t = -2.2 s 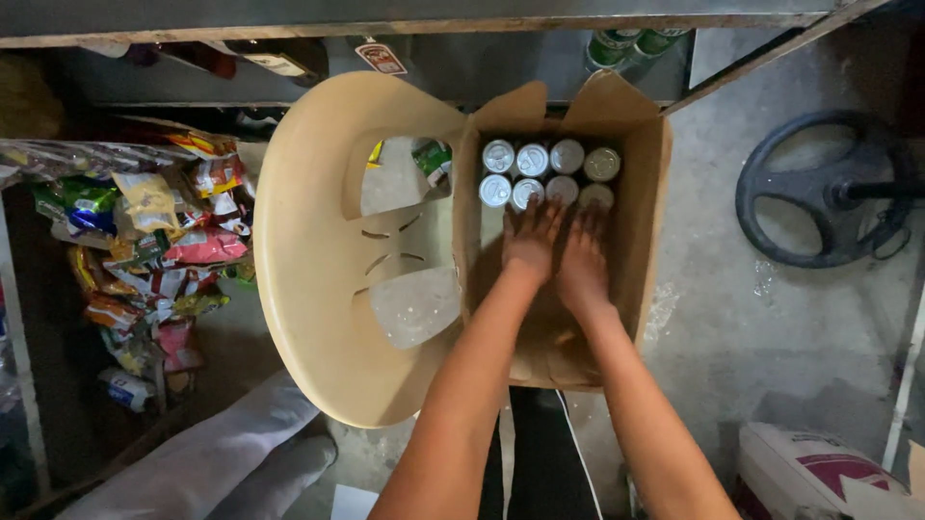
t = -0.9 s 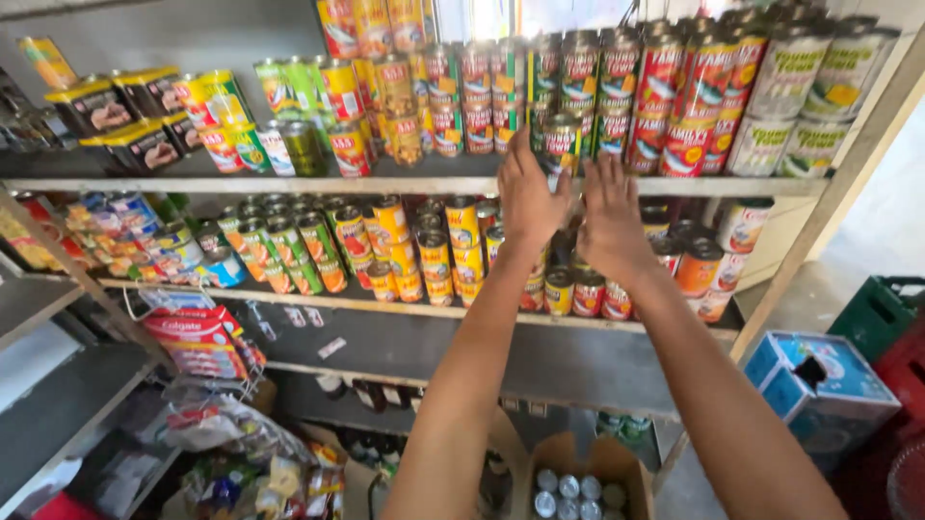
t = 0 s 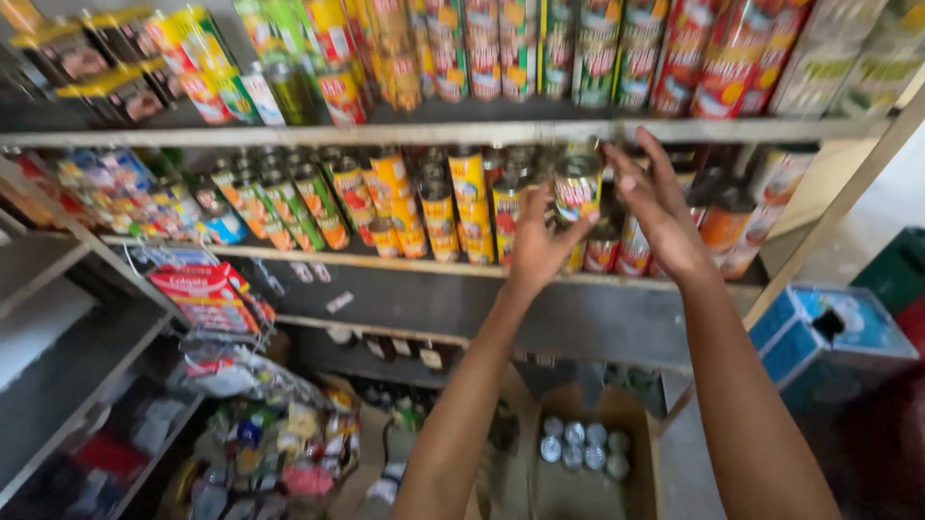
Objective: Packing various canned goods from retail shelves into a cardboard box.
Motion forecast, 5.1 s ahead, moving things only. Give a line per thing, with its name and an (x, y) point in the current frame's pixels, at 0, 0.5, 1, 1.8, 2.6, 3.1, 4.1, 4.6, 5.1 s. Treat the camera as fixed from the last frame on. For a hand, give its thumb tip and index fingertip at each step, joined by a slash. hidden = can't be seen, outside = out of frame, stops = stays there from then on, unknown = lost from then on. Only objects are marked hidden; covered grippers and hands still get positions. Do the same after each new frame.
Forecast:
green Young's Town sardine can: (577, 188) (599, 434) (577, 477) hidden hidden hidden hidden hidden (562, 461)
green Young's Town sardine can: (600, 14) (600, 14) (600, 14) (600, 14) (600, 14) outside (599, 217) (596, 437) (601, 480)
left hand: (593, 217)/(554, 181) (587, 447)/(586, 414) (579, 490)/(576, 446) (582, 429)/(578, 396) (576, 117)/(571, 63) (592, 114)/(582, 50) (550, 235)/(563, 208) (575, 419)/(575, 413) (576, 476)/(575, 448)
right hand: (626, 183)/(643, 132) (592, 430)/(600, 407) (584, 459)/(583, 454) (583, 420)/(581, 396) (598, 126)/(589, 76) (599, 4)/outside (610, 222)/(625, 198) (602, 431)/(601, 407) (592, 454)/(602, 453)

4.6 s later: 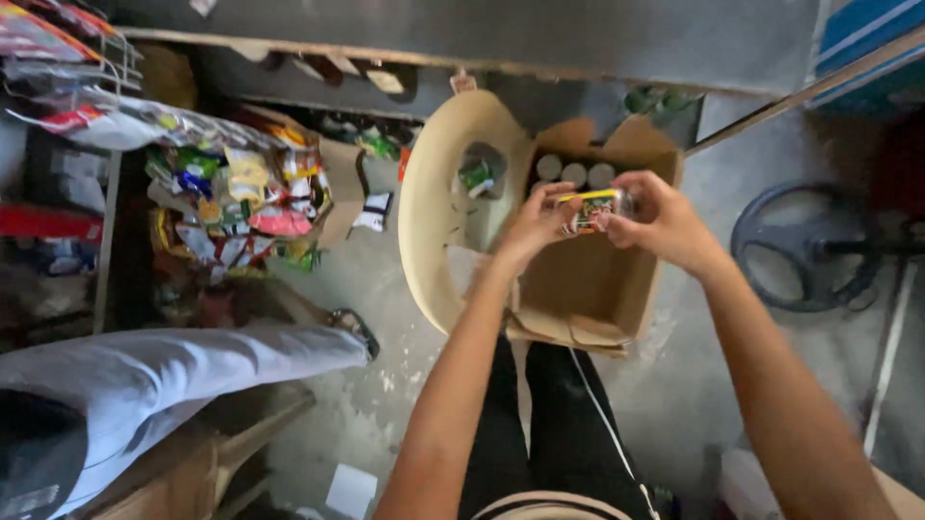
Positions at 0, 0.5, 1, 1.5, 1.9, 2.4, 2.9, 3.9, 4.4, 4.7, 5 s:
green Young's Town sardine can: (594, 211) (586, 235) (573, 218) (567, 216) stops
green Young's Town sardine can: hidden hidden hidden hidden hidden hidden hidden (657, 197) (600, 198) (601, 183) (603, 200)
left hand: (572, 203)/(572, 189) (562, 243)/(563, 213) (552, 239)/(553, 210) (585, 190)/(583, 142) unknown
right hand: (610, 224)/(613, 187) (582, 218)/(593, 214) (569, 214)/(585, 216) (596, 173)/(597, 151) unknown

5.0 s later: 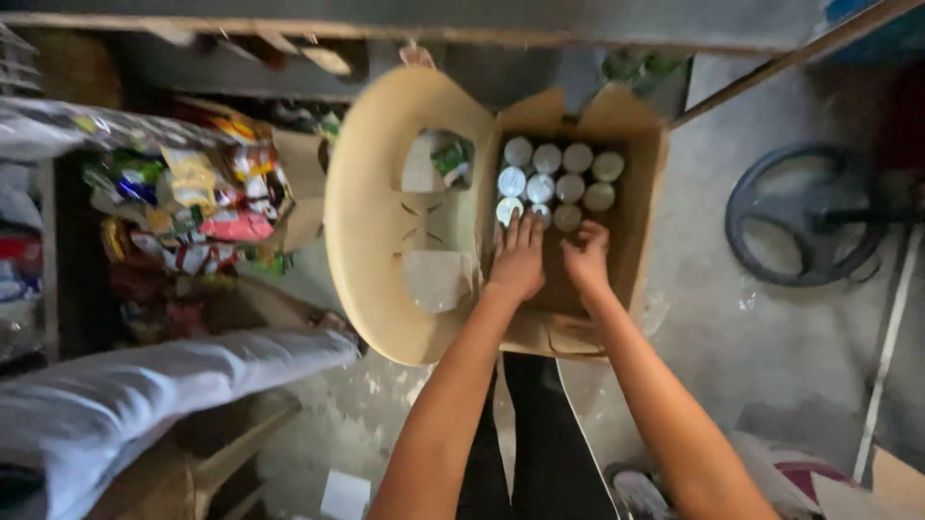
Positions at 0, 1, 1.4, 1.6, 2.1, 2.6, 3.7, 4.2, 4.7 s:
green Young's Town sardine can: hidden hidden hidden hidden hidden hidden (715, 156) (601, 229) (596, 204)

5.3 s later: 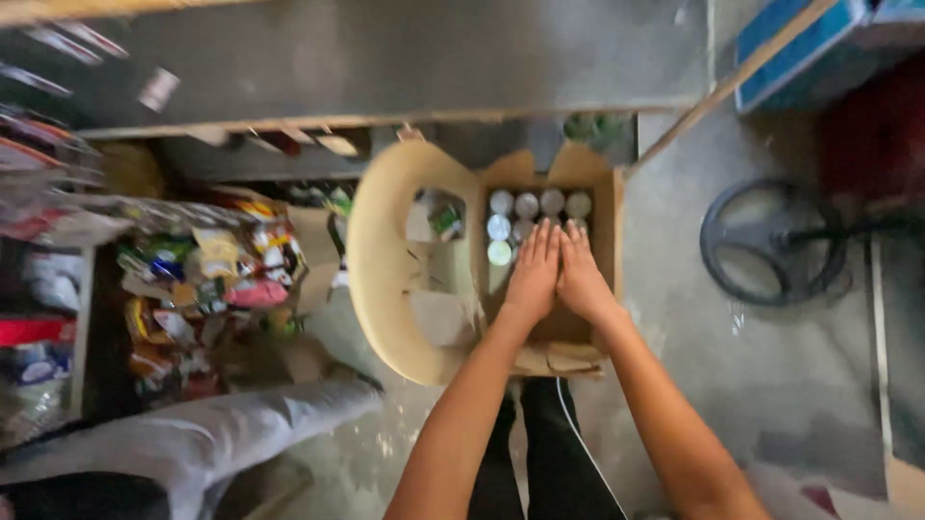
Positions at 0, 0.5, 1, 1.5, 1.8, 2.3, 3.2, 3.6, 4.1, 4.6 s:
green Young's Town sardine can: hidden hidden hidden hidden outside (555, 244) (514, 252) hidden hidden hidden
left hand: (552, 271)/(554, 227) outside unknown
right hand: (564, 264)/(561, 228) outside unknown

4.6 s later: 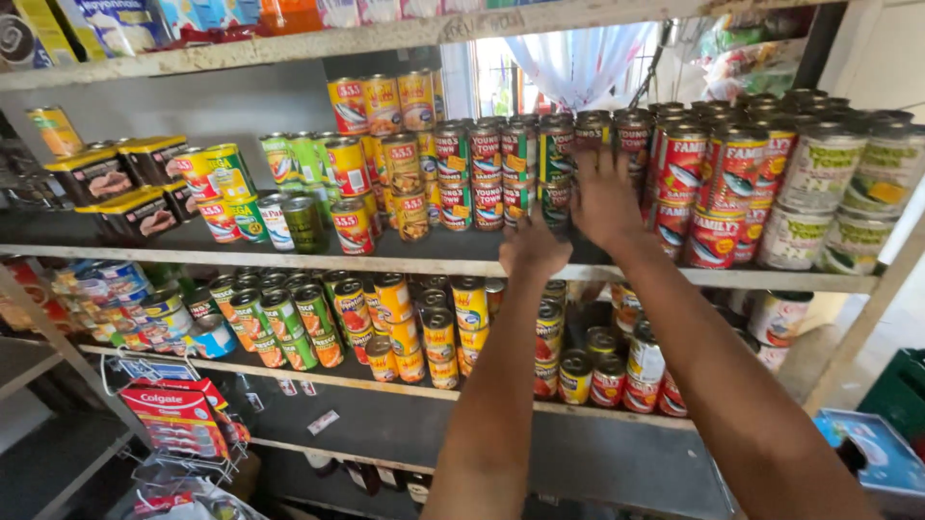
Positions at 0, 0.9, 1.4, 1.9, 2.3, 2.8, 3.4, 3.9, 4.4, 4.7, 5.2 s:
green Young's Town sardine can: (591, 139) (594, 274) outside outside outside hidden hidden hidden hidden hidden outside
green Young's Town sardine can: hidden hidden hidden hidden hidden hidden hidden (588, 192) (562, 202) (591, 240) outside
left hand: (562, 243)/(531, 198) (555, 253)/(561, 234) outside outside outside outside (581, 241)/(576, 210) (570, 227)/(525, 200) (571, 242)/(524, 182) (583, 265)/(561, 216) outside
right hand: (577, 194)/(578, 149) (606, 287)/(637, 283) outside outside outside outside (617, 283)/(613, 251) (577, 212)/(577, 182) (565, 215)/(574, 205) (591, 264)/(627, 215) outside

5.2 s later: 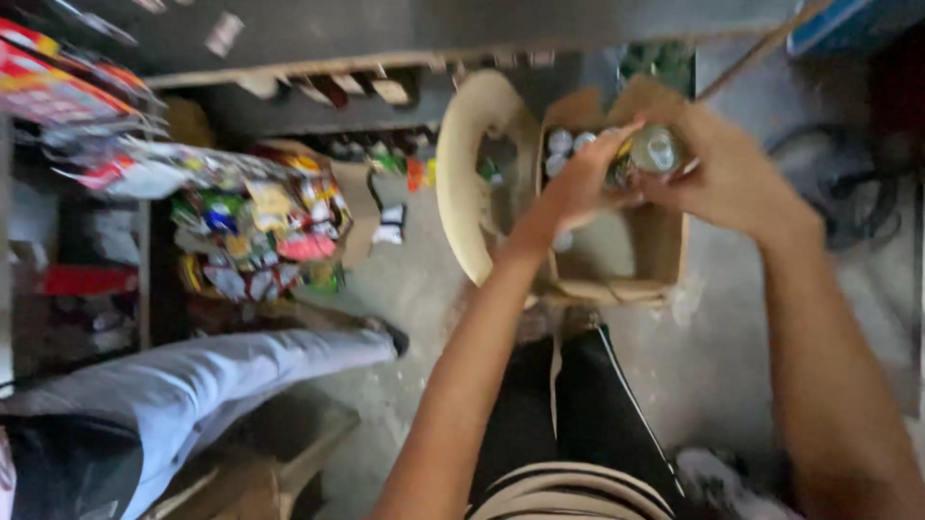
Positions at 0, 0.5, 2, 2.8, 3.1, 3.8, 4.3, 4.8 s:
green Young's Town sardine can: (646, 155) (591, 244) hidden hidden hidden (540, 266) stops
green Young's Town sardine can: hidden hidden hidden hidden hidden (603, 174) (575, 212) (569, 205)
left hand: (641, 196)/(634, 126) (581, 244)/(567, 229) unknown
right hand: (640, 183)/(645, 120) (586, 245)/(600, 231) unknown

